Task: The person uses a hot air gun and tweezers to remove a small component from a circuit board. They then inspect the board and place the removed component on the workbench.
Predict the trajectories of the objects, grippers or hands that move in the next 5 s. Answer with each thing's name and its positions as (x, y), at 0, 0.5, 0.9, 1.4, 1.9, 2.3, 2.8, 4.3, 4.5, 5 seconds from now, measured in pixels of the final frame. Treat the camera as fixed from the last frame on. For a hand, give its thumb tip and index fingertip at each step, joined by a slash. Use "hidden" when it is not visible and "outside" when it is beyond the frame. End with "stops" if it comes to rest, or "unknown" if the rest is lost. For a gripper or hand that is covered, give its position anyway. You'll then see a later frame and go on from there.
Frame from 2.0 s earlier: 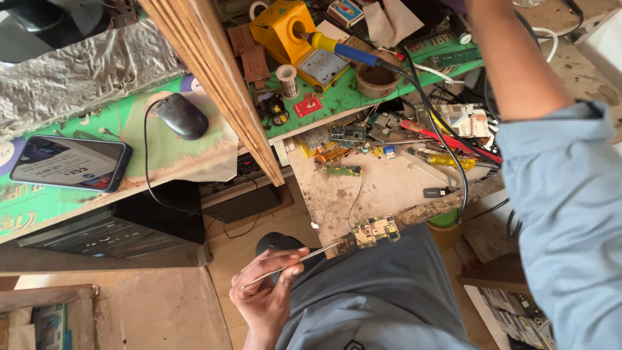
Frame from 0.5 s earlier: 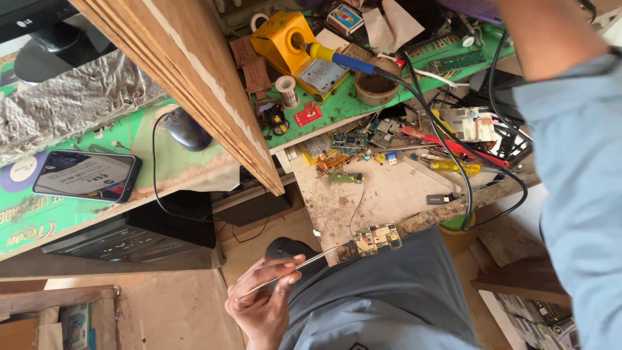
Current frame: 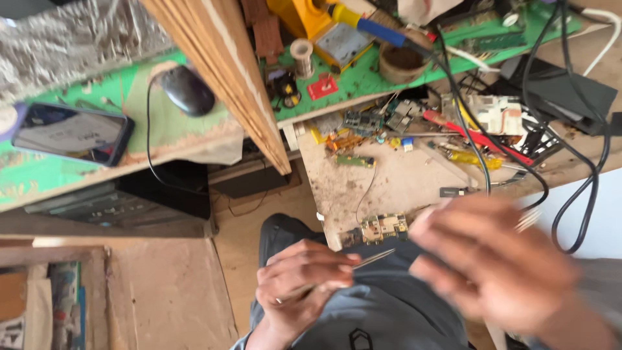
long metal tweezers: (345, 269) (420, 304) (490, 224) (473, 245) (456, 254) (445, 243) (443, 240) (490, 207) (491, 207) (476, 194)
left hand: (352, 280)/(345, 273) (399, 329)/(393, 310) (357, 263)/(346, 237) (358, 248)/(353, 231) (354, 248)/(349, 230) (355, 250)/(349, 231) (350, 248)/(345, 230) (350, 166)/(350, 149) (351, 166)/(350, 151) (357, 168)/(358, 152)
right hand: (422, 246)/(423, 210) (406, 268)/(407, 255) (472, 217)/(470, 210) (479, 248)/(457, 231) (431, 258)/(439, 242) (399, 255)/(438, 238) (399, 251)/(433, 234) (451, 191)/(441, 178) (455, 191)/(444, 180) (444, 172)/(435, 164)

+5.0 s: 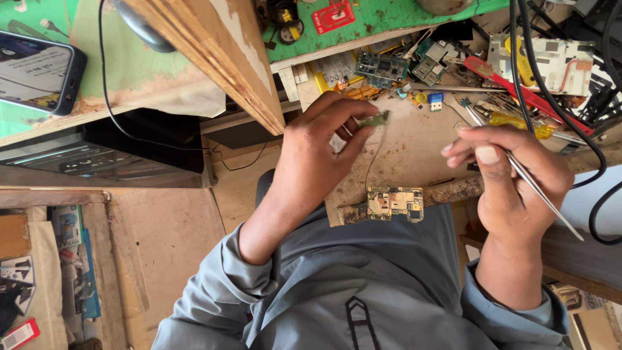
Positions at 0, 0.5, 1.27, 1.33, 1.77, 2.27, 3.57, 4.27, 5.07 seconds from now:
long metal tweezers: (525, 175) (475, 159) (476, 151) (484, 146) (477, 174) (489, 132) (470, 146) stops
small green circuit board with wire: (369, 121) (386, 107) (410, 120) (408, 125) (407, 129) (410, 120) stops
left hand: (367, 131)/(369, 111) (379, 128)/(382, 105) (373, 140)/(376, 125) (373, 144)/(377, 129) (361, 226)/(361, 222) outside (385, 325)/(388, 296) (360, 233)/(351, 195) (346, 233)/(338, 205)
right hand: (483, 143)/(471, 131) (422, 126)/(422, 110) (449, 111)/(458, 112) (453, 110)/(461, 111) (435, 135)/(437, 122) (444, 152)/(464, 154) (421, 208)/(438, 182) (398, 236)/(411, 191) (421, 218)/(436, 197)

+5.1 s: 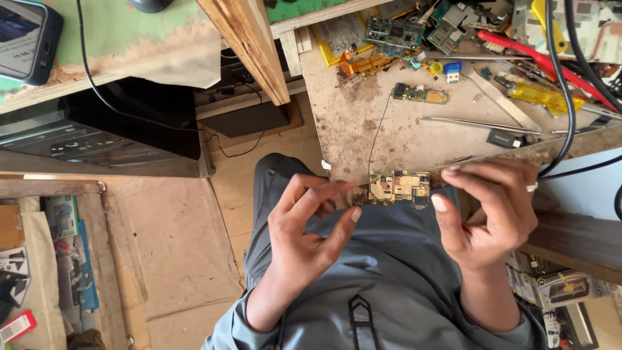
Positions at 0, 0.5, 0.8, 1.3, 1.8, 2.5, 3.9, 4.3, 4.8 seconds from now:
left hand: (356, 212)/(348, 183) (370, 207)/(357, 178) (371, 206)/(358, 178) (371, 207)/(355, 180) (370, 211)/(356, 184) (371, 218)/(357, 189) (372, 213)/(358, 185) stops
right hand: (435, 193)/(451, 172) (433, 208)/(441, 172) (432, 203)/(441, 170) (445, 199)/(442, 170) (445, 194)/(441, 174) (445, 198)/(447, 177) (453, 192)/(462, 179) (508, 135)/(517, 132) (490, 159)/(499, 154)

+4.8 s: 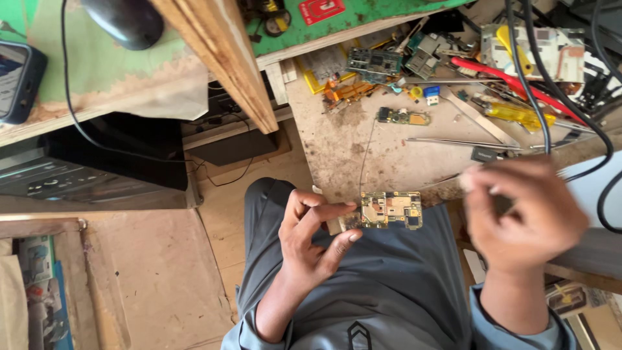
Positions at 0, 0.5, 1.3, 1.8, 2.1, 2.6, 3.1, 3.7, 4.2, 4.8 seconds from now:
long metal tweezers: (465, 143) (465, 143) (553, 152) (506, 199) (495, 210) (488, 220) (489, 217) (490, 217) (494, 213) (488, 217)
left hand: (363, 235)/(347, 205) (363, 234)/(346, 204) (357, 237)/(341, 205) (371, 239)/(353, 203) (370, 239)/(354, 205) (375, 245)/(355, 189) (376, 240)/(361, 191) (377, 240)/(361, 186) (352, 225)/(339, 218) (366, 236)/(347, 208)
right hand: (471, 176)/(479, 172) (499, 133)/(506, 124) (587, 151)/(571, 153) (485, 194)/(497, 178) (462, 207)/(471, 197) (449, 213)/(461, 201) (445, 209)/(457, 197) (446, 208)/(457, 196) (461, 209)/(472, 196) (448, 212)/(454, 200)

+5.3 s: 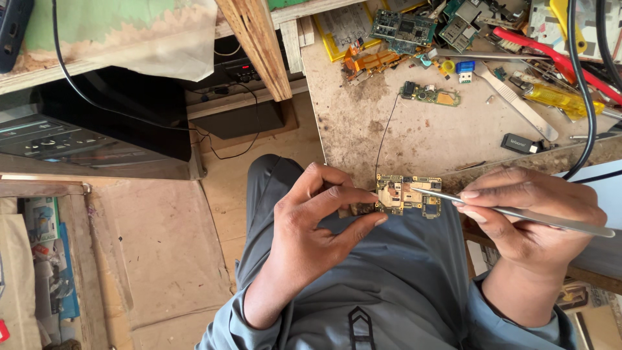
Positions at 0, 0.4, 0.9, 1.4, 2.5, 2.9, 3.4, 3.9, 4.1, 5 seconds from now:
left hand: (382, 221)/(371, 196) (382, 220)/(372, 197) (381, 218)/(372, 199) (380, 217)/(370, 199) (380, 215)/(372, 199) (381, 216)/(373, 199) (382, 214)/(373, 199) (382, 213)/(373, 198) (384, 213)/(374, 174) (404, 223)/(391, 158)

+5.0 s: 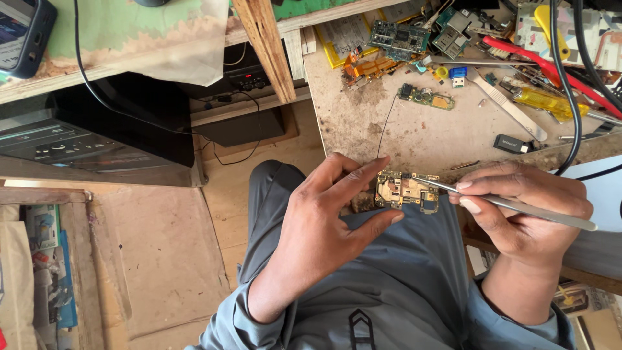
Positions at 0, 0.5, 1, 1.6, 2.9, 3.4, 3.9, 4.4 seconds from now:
long metal tweezers: (505, 203) (502, 201) (504, 203) (506, 202) (510, 160) (508, 162) (471, 180) (414, 197)
gold phone motherboard: (407, 191) (405, 190) (408, 190) (408, 191) (408, 190) (406, 189) (405, 191) (389, 188)
left hand: (400, 220)/(387, 159) (397, 216)/(388, 159) (397, 218)/(384, 144) (394, 213)/(386, 150) (393, 214)/(385, 151) (392, 212)/(383, 152) (390, 214)/(382, 155) (382, 217)/(380, 154)
right hand: (466, 190)/(469, 182) (466, 192)/(467, 181) (465, 189)/(468, 181) (468, 190)/(471, 181) (475, 170)/(471, 161) (475, 165)/(471, 162) (455, 172)/(451, 159) (453, 194)/(420, 172)

